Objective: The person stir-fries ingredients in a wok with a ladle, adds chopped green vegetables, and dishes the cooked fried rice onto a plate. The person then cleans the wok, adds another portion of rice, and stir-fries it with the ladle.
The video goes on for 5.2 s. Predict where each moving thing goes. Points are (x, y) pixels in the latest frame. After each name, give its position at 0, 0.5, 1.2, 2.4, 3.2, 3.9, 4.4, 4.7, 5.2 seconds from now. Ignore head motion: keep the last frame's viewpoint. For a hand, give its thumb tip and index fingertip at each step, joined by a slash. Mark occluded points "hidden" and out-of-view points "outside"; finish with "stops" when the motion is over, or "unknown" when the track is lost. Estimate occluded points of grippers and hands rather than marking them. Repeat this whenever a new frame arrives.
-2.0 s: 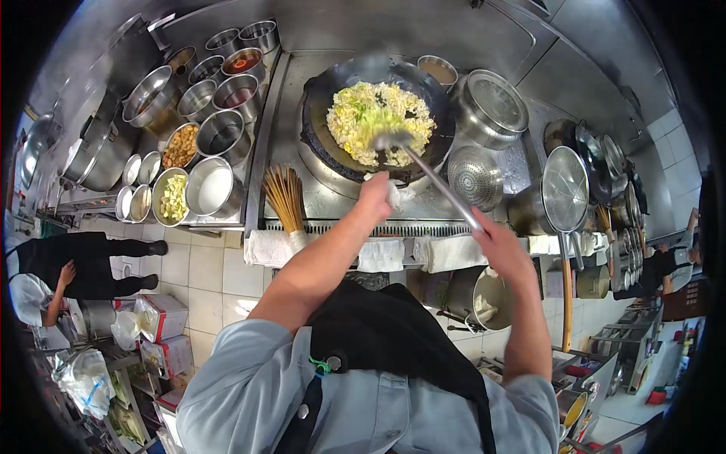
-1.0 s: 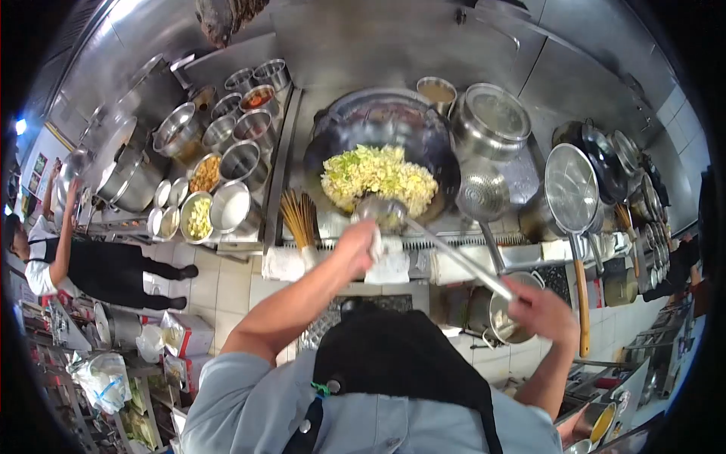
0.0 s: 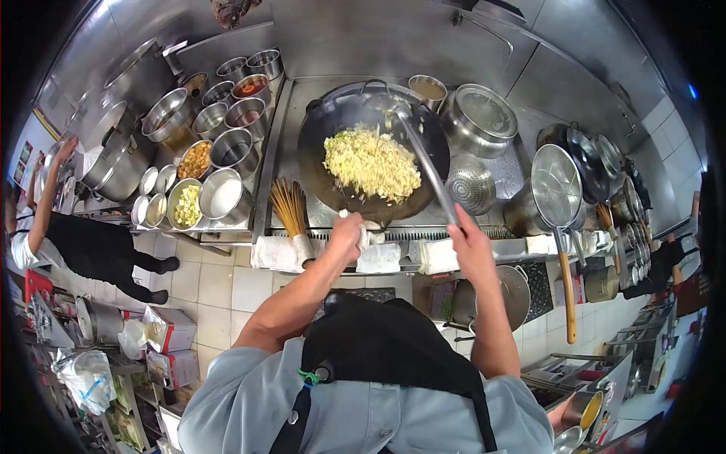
black wok: (373, 157) (374, 158) (372, 137) (373, 140) (373, 137) (374, 148) (366, 165) (370, 162) (371, 159)
steel ladle with wooden handle: (432, 173) (396, 172) (454, 191) (417, 177) (399, 199) (426, 146) (426, 156) (422, 126) (421, 126)
white cloth: (365, 232) (355, 237) (368, 193) (365, 201) (370, 196) (371, 215) (366, 249) (360, 250) (365, 222)
fried rice: (372, 163) (371, 173) (369, 147) (370, 136) (384, 137) (377, 152) (363, 162) (372, 142) (370, 120)
left hand: (363, 218)/(365, 215) (359, 227)/(360, 224) (365, 179)/(368, 180) (361, 185)/(363, 188) (370, 178)/(371, 185) (366, 203)/(371, 200) (369, 225)/(376, 224) (361, 225)/(368, 223) (363, 204)/(366, 205)
right hand: (453, 231)/(457, 210) (420, 231)/(428, 209) (489, 254)/(496, 241) (448, 228)/(428, 231) (400, 290)/(403, 292) (464, 114)/(455, 126) (461, 95)/(459, 109) (450, 79)/(446, 96) (449, 59)/(449, 78)

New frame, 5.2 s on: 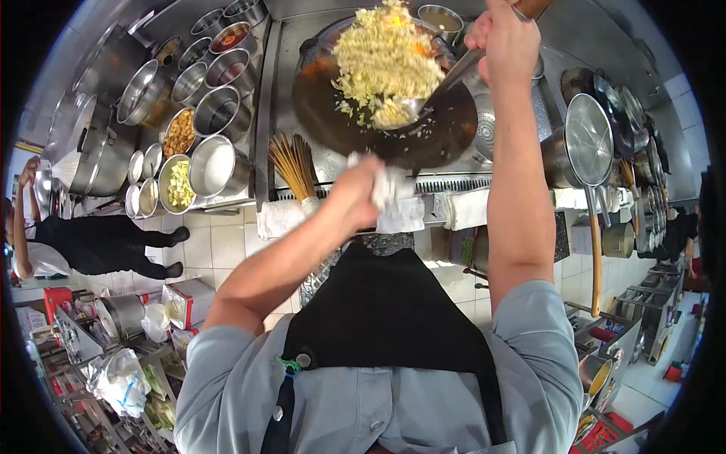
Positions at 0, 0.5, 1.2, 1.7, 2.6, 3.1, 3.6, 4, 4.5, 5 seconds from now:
black wok: (385, 102) (383, 77) stops
steel ladle with wooden handle: (459, 70) (475, 48) (386, 23) (397, 59) (469, 57) (448, 69) (481, 65) (415, 65) (432, 41) (434, 6)
white cloth: (386, 184) (376, 148) (252, 260) (284, 307) hidden hidden hidden hidden (295, 316) (374, 169)
fried rice: (387, 61) (377, 73) (358, 63) (367, 66) (411, 72) (401, 72) (410, 71) (393, 72) stops
left hand: (381, 163)/(385, 163) (369, 127)/(377, 132) (240, 242)/(258, 241) (277, 293)/(287, 302) (319, 319)/(332, 321) (323, 316)/(328, 317) (330, 326)/(329, 326) (331, 322)/(326, 319) (274, 313)/(292, 303) (357, 145)/(380, 152)
right hand: outside/(497, 12) outside/(538, 11) outside (404, 17)/(410, 32) outside/(483, 21) (455, 23)/(458, 40) (494, 16)/(496, 31) (424, 22)/(430, 38) outside/(440, 6) outside

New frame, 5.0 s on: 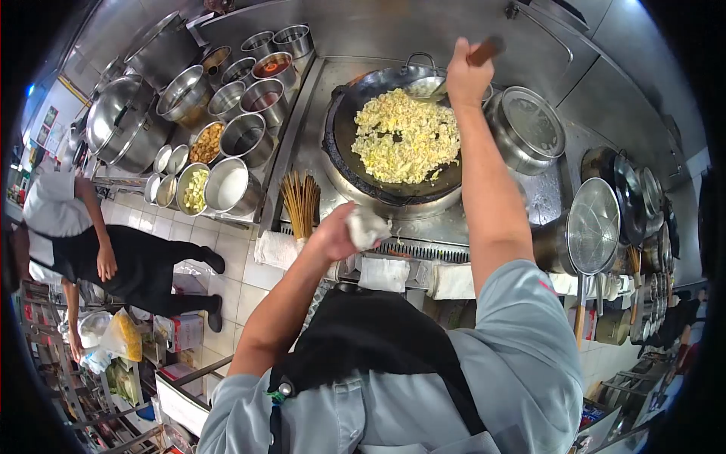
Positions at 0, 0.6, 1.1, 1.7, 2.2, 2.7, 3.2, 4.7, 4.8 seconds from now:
black wok: (406, 131) (404, 135) (399, 134) (400, 146) (384, 177) (403, 136) (407, 133) (394, 158) (393, 170)
steel ladle with wooden handle: (450, 77) (419, 80) (445, 133) (465, 162) (464, 166) (417, 232) (420, 197) (409, 263) (431, 283)
white cloth: (365, 228) (383, 213) (390, 213) (390, 225) (356, 268) (378, 203) (380, 205) (369, 236) (367, 247)
fried rice: (406, 136) (394, 143) (402, 140) (403, 158) (379, 162) (396, 140) (393, 143) (390, 154) (382, 174)
left hand: (354, 202)/(375, 213) (374, 192)/(371, 189) (381, 191)/(374, 188) (385, 205)/(394, 205) (359, 242)/(367, 243) (375, 188)/(379, 187) (378, 186)/(382, 187) (374, 209)/(384, 207) (375, 216)/(384, 217)
right hand: (455, 43)/(457, 53) (427, 31)/(434, 49) (461, 93)/(462, 109) (482, 116)/(488, 137) (502, 109)/(505, 138) (427, 290)/(420, 279) (429, 232)/(437, 217) (419, 336)/(424, 296) (447, 343)/(446, 307)

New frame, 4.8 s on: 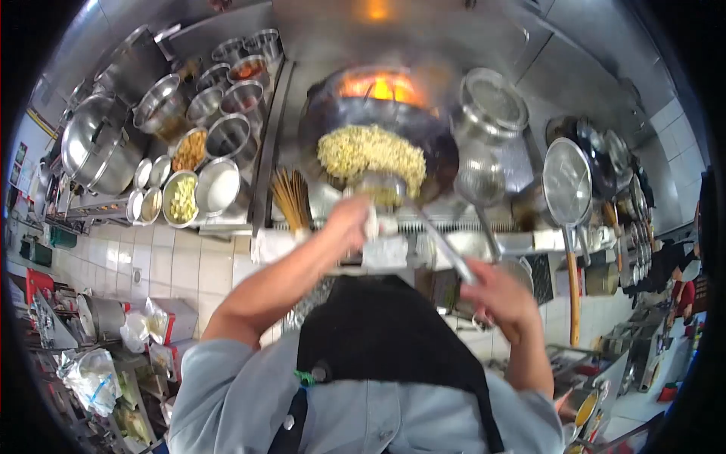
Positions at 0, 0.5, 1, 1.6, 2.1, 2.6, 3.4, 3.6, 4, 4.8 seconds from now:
black wok: (379, 153) (389, 143) (382, 124) (384, 132) (382, 122) (381, 144) (376, 166) (382, 139) (380, 141) (384, 151)
steel ladle with wooden handle: (439, 241) (434, 212) (458, 177) (423, 177) (427, 174) (440, 143) (443, 138) (438, 121) (429, 137) (448, 192)
white cloth: (372, 221) (368, 199) (370, 187) (371, 202) (373, 186) (373, 225) (370, 252) (367, 204) (368, 205) (377, 211)
fried rice: (371, 157) (390, 145) (380, 136) (383, 139) (380, 129) (379, 142) (375, 148) (387, 144) (383, 132) (378, 154)
left hand: (375, 190)/(384, 191) (368, 178)/(365, 180) (368, 166)/(370, 168) (370, 185)/(373, 185) (374, 168)/(374, 170) (364, 205)/(373, 206) (377, 219)/(382, 217) (365, 185)/(371, 189) (367, 191)/(369, 191) (377, 191)/(376, 192)
right hand: (466, 291)/(456, 261) (450, 248)/(442, 234) (469, 223)/(469, 203) (442, 217)/(437, 202) (425, 188)/(434, 175) (486, 110)/(476, 125) (477, 81)/(476, 101) (458, 72)/(455, 84) (436, 110)/(443, 124) (448, 248)/(441, 258)

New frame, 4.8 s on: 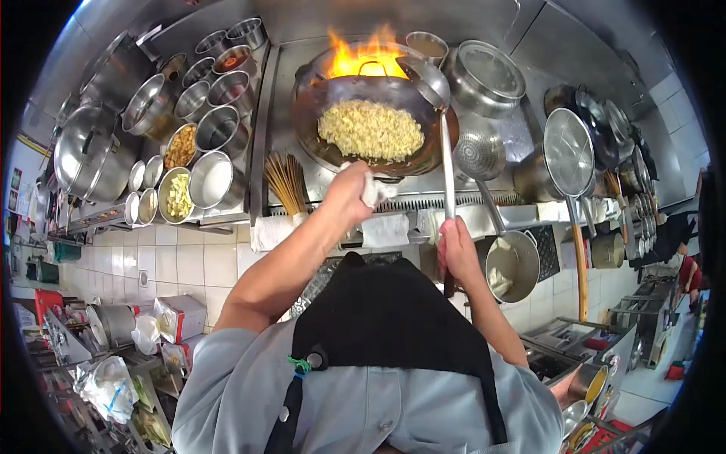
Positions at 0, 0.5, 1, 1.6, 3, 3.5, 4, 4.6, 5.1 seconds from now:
black wok: (375, 126) (372, 148) (365, 131) (373, 114) (434, 423) (420, 443) (413, 441) outside outside
steel ladle with wooden handle: (446, 165) (429, 157) (429, 166) (460, 152) outside outside outside outside outside
white cloth: (373, 188) (357, 237) (354, 200) (357, 190) (365, 364) (378, 378) (380, 363) (349, 453) (377, 452)
fried rice: (370, 129) (378, 84) (362, 115) (373, 116) (417, 417) (407, 432) (399, 431) outside outside
left hand: (371, 168)/(370, 169) (359, 212)/(366, 206) (352, 179)/(355, 178) (358, 173)/(362, 177) (381, 369)/(386, 368) (396, 385)/(403, 384) (400, 374)/(400, 372) outside outside
right hand: (449, 223)/(443, 234) (450, 208)/(448, 190) (466, 225)/(458, 199) (466, 188)/(460, 180) outside outside (282, 453)/(288, 440) outside outside

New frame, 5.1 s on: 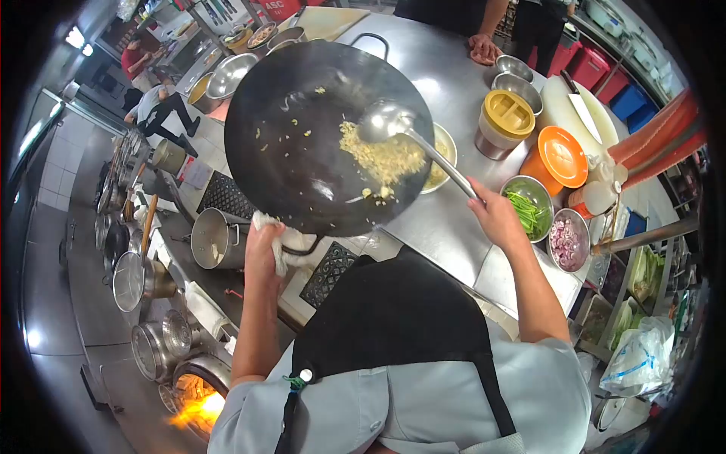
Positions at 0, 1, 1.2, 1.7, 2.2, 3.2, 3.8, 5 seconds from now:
black wok: (328, 138) (316, 93) (313, 95) (319, 90) (315, 90) (228, 170) (211, 401) (202, 412)
steel ladle with wooden handle: (442, 162) (391, 148) (408, 137) (461, 188) (463, 184) (323, 75) (208, 281) hidden
white cloth: (280, 242) (284, 182) (282, 184) (289, 172) (281, 174) (208, 293) (254, 436) (246, 390)
fried rice: (383, 155) (410, 151) (406, 151) (401, 160) (401, 160) (401, 160) (401, 160) hidden
left hand: (279, 228)/(278, 211) (287, 173)/(280, 164) (284, 175)/(278, 165) (289, 162)/(282, 155) (281, 166)/(274, 160) (194, 276)/(194, 274) (238, 434)/(238, 436) (242, 404)/(242, 394)
right hand: (472, 203)/(470, 179) (419, 196)/(420, 171) (426, 184)/(432, 160) (488, 230)/(488, 203) (491, 230)/(493, 202) (359, 165)/(354, 123) (265, 276)/(268, 272) (153, 395)/(152, 396)

